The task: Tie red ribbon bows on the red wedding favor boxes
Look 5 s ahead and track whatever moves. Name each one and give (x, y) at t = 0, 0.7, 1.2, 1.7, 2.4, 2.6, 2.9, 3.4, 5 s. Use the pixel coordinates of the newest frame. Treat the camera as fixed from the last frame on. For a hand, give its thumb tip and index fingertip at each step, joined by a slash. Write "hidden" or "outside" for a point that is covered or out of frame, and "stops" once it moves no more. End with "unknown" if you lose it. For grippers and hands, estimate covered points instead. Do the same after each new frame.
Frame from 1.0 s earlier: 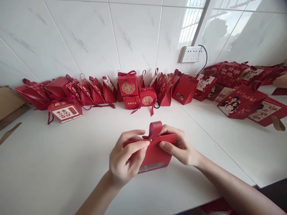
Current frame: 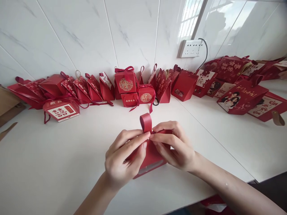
plain red favor box with clear window and red loop handle: (150, 155) (151, 155) (150, 156) (149, 157) (149, 154) (148, 142) (156, 120) (154, 115) (169, 99)
left hand: (141, 140)/(152, 134) (140, 139)/(151, 133) (145, 139)/(141, 127) (144, 139)/(144, 148) (141, 142)/(144, 143) (132, 133)/(134, 127) (144, 141)/(141, 121) (146, 144)/(140, 122) (144, 139)/(143, 137)
right hand: (157, 138)/(149, 139) (154, 138)/(151, 134) (153, 138)/(152, 140) (154, 138)/(154, 143) (160, 147)/(156, 121) (158, 131)/(152, 119) (162, 112)/(157, 114) (169, 106)/(161, 110) (172, 106)/(164, 105)

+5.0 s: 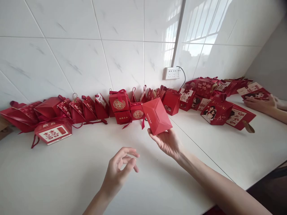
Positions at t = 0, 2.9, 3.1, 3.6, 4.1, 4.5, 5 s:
red favor box with cartoon couple and red loop handle: (216, 112) (209, 109) (177, 111) (127, 161) (136, 163) (134, 169) (135, 173)
left hand: (136, 156)/(136, 154) (136, 162)/(137, 165) (136, 159)/(137, 154) (120, 154)/(125, 146) (142, 178)/(138, 152) (130, 159)/(136, 152) (131, 159)/(135, 159)
right hand: (161, 123)/(153, 122) (211, 104)/(212, 104) (187, 107)/(184, 106) (137, 140)/(134, 137) (155, 158)/(138, 148) (145, 153)/(142, 146) (143, 160)/(139, 161)

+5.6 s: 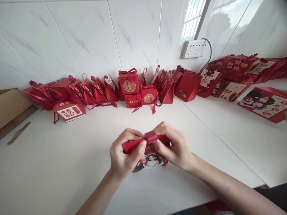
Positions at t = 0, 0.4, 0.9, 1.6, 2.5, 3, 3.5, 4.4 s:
red favor box with cartoon couple and red loop handle: (149, 155) (149, 154) (148, 153) (149, 154) (149, 154) (149, 154) (150, 155) (159, 123)
left hand: (142, 140)/(142, 144) (143, 138)/(145, 142) (142, 137)/(143, 143) (145, 140)/(144, 143) (145, 140)/(144, 144) (144, 140)/(146, 141) (145, 140)/(145, 144) (147, 144)/(134, 118)
right hand: (153, 139)/(150, 141) (152, 141)/(150, 140) (153, 139)/(153, 142) (153, 140)/(149, 140) (152, 140)/(151, 142) (153, 140)/(151, 141) (153, 138)/(151, 143) (161, 117)/(159, 123)

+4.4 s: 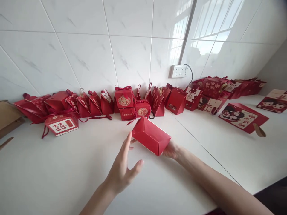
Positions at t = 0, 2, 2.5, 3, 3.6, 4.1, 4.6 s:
red favor box with couple on cream panel and gold loop handle: (241, 118) (241, 118) (238, 114) (176, 139) (148, 159) (149, 159) (149, 155)

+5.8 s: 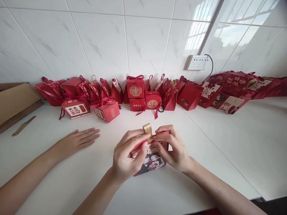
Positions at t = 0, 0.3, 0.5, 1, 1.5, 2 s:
left hand: (143, 141)/(152, 135) (144, 140)/(152, 136) (145, 141)/(154, 137) (149, 143)/(156, 139) (148, 144)/(147, 130) (149, 144)/(149, 146)
right hand: (158, 141)/(153, 141) (157, 144)/(155, 141) (156, 141)/(155, 140) (156, 143)/(154, 147) (156, 143)/(155, 147) (156, 143)/(156, 148)

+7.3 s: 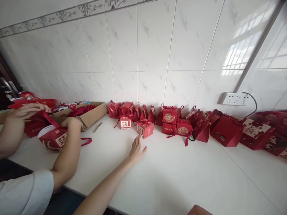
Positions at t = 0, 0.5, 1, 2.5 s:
square red favor box with red ribbon bow: (145, 128) (144, 128) (163, 149) (183, 159)
left hand: (145, 146)/(143, 135) (144, 130)/(137, 123) (161, 157)/(156, 140) (179, 156)/(176, 146)

